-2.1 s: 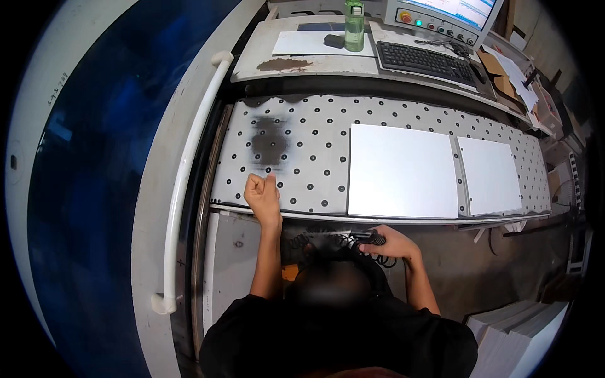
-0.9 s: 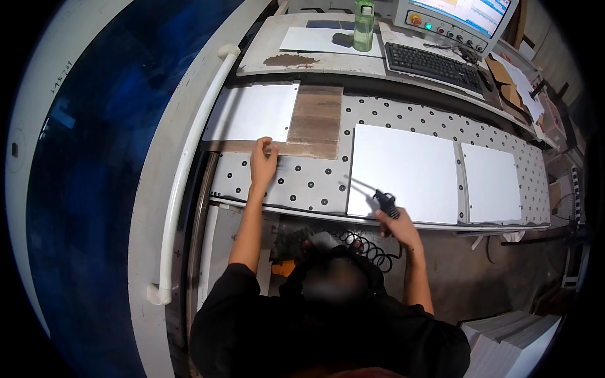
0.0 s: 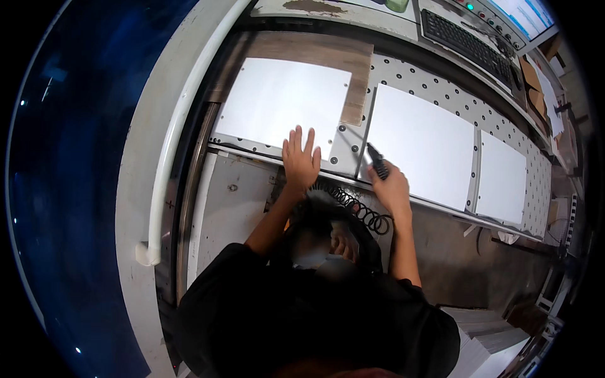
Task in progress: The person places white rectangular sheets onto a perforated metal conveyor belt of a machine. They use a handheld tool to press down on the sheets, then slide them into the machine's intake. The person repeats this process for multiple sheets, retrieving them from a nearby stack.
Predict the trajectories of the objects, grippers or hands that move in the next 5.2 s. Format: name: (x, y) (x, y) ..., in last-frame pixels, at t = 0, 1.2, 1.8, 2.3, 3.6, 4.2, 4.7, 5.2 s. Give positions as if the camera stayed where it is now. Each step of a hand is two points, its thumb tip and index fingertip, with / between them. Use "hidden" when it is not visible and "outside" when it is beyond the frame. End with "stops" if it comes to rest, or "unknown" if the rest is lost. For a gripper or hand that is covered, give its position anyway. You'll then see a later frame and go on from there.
black air blow gun: (376, 161) (241, 120) (155, 162) (156, 205) stops
white rectangular panel: (284, 107) (285, 110) (285, 110) (285, 110) (400, 140) (495, 175) (503, 178) (504, 177)
left hand: (318, 150)/(312, 130) (241, 103)/(251, 116) (166, 154)/(168, 150) (167, 225)/(129, 242) (340, 174)/(333, 153) (360, 179)/(361, 163) (337, 170)/(334, 157) (326, 145)/(322, 133)
right hand: (371, 166)/(377, 169) (388, 146)/(386, 145) (390, 143)/(387, 142) (362, 152)/(359, 151) (435, 180)/(441, 178) (456, 175)/(469, 167) (474, 173)/(484, 164) (476, 176)/(484, 164)

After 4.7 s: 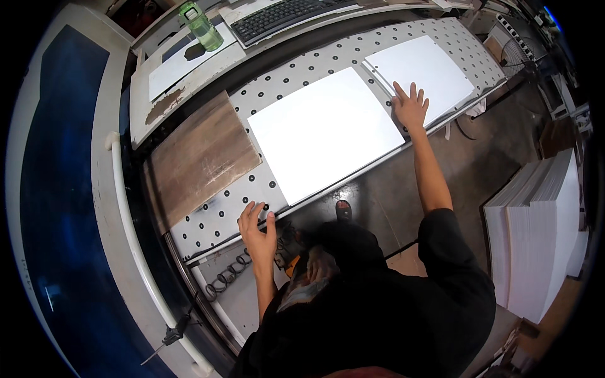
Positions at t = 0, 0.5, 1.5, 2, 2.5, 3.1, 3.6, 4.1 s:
white rectangular panel: (326, 132) (326, 132) (286, 144) (195, 179) (161, 184) (154, 178) (157, 177) (150, 183)
brown wooden board: (201, 161) (201, 161) (153, 189) (123, 197) stops
left hand: (271, 214)/(263, 206) (253, 201)/(243, 194) (192, 203)/(171, 201) (173, 193)/(165, 193) (187, 177)/(171, 178) (170, 182)/(157, 181) (167, 197)/(158, 210) (178, 195)/(164, 208)
right hand: (395, 99)/(396, 83) (398, 99)/(394, 84) (358, 125)/(362, 108) (243, 173)/(241, 156) (248, 209)/(237, 189) (248, 210)/(239, 190) (247, 208)/(238, 188) (222, 185)/(212, 169)

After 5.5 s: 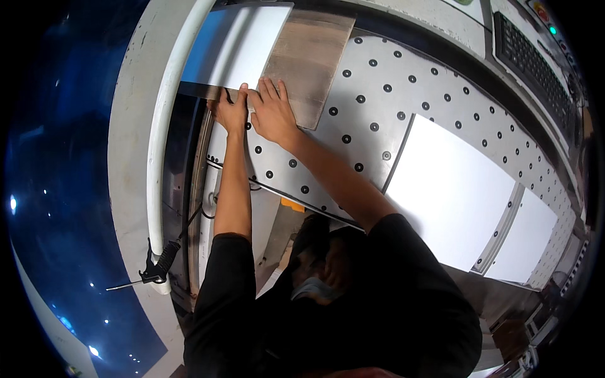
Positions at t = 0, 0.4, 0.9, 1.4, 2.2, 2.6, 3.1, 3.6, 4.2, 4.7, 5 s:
white rectangular panel: (236, 47) (184, 71) (169, 100) (166, 175) stops
brown wooden board: (298, 68) (249, 84) (189, 139) (195, 254) stops
left hand: (246, 85)/(221, 86) (251, 83)/(227, 86) (258, 77)/(230, 77) (275, 119)/(256, 102) (320, 238)/(322, 202) (317, 223)/(332, 199) (314, 214)/(326, 191) (321, 232)/(322, 212) (320, 223)/(330, 206) (323, 226)/(334, 205) (322, 233)/(323, 193)
right hand: (256, 112)/(251, 88) (258, 111)/(255, 87) (271, 126)/(266, 107) (305, 191)/(303, 173) (303, 221)/(302, 211) (310, 214)/(311, 208) (314, 213)/(325, 192) (315, 227)/(312, 217) (317, 221)/(322, 216) (321, 220)/(326, 206) (328, 227)/(343, 202)

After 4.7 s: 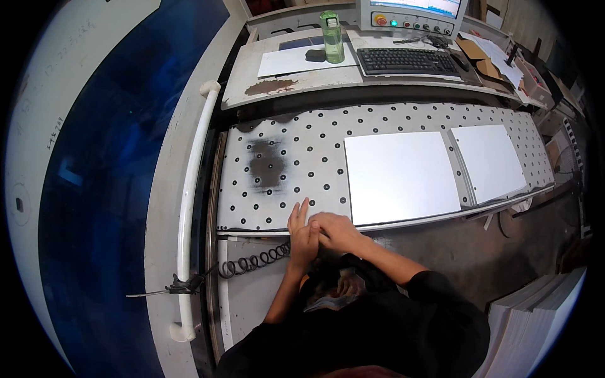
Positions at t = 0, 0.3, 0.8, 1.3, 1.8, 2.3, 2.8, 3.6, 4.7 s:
black air blow gun: (183, 284) (183, 284) (183, 284) (183, 284) (183, 284) (183, 284) (183, 284) (183, 284) (353, 219)
white rectangular panel: (219, 149) (219, 149) (219, 149) (219, 149) (219, 149) (219, 149) (219, 149) (219, 149) (250, 142)
left hand: (315, 222)/(320, 216) (316, 223)/(306, 202) (320, 233)/(322, 220) (321, 234)/(323, 228) (325, 227)/(321, 220) (313, 234)/(315, 223) (319, 232)/(316, 231) (198, 278)/(168, 300) (268, 152)/(258, 142)
right hand: (315, 230)/(315, 220) (322, 229)/(322, 203) (312, 236)/(303, 206) (308, 232)/(300, 207) (314, 216)/(309, 198) (313, 240)/(296, 203) (310, 219)/(301, 197) (294, 227)/(288, 210) (351, 232)/(353, 234)

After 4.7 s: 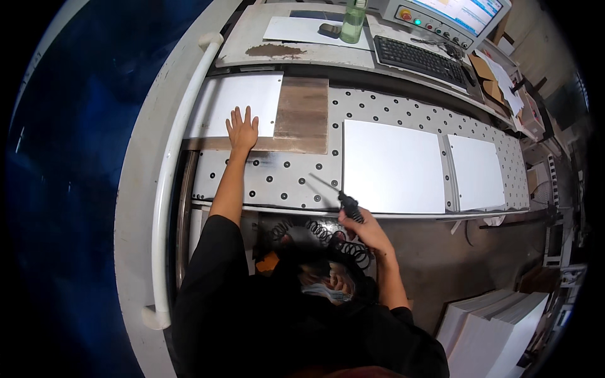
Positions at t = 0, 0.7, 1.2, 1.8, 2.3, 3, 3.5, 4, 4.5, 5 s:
black air blow gun: (350, 205) (341, 166) (229, 203) (218, 168) (253, 220) (161, 293) stops
white rectangular panel: (238, 106) (256, 157) (257, 157) (257, 157) (257, 157) (257, 157) (258, 152) (315, 164) (430, 164) (466, 169)
left hand: (257, 119)/(247, 106) (290, 187)/(281, 168) (237, 199)/(242, 198) (219, 157)/(226, 165) (256, 226)/(251, 213) (183, 286)/(159, 309) (218, 177)/(201, 167) (268, 198)/(255, 186) (386, 208)/(388, 193) (368, 208)/(368, 191)
right hand: (341, 217)/(343, 218) (335, 177)/(341, 175) (308, 204)/(305, 185) (356, 159)/(352, 159) (359, 158)/(355, 158) (341, 173)/(339, 168) (286, 200)/(301, 175) (357, 180)/(364, 176) (464, 186)/(469, 185) (422, 187)/(439, 175)

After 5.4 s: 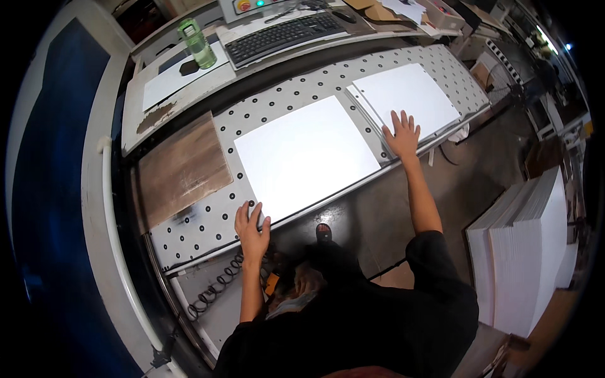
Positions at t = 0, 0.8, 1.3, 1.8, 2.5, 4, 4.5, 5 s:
white rectangular panel: (305, 155) (305, 155) (283, 162) (241, 178) (157, 196) (143, 188) stops
brown wooden board: (183, 169) (178, 173) (170, 179) (164, 185) (188, 169) (173, 179) (170, 181) (178, 180)
left hand: (267, 219)/(259, 205) (205, 204)/(185, 199) (190, 203)/(170, 203) (174, 212)/(156, 212) (182, 193)/(166, 192) (158, 210)/(143, 221) (158, 215)/(146, 226) (160, 215)/(148, 225)
right hand: (383, 129)/(393, 112) (382, 131)/(386, 114) (352, 151)/(359, 136) (316, 160)/(320, 146) (233, 223)/(225, 202) (206, 204)/(197, 179) (198, 206)/(188, 190) (171, 229)/(157, 210)

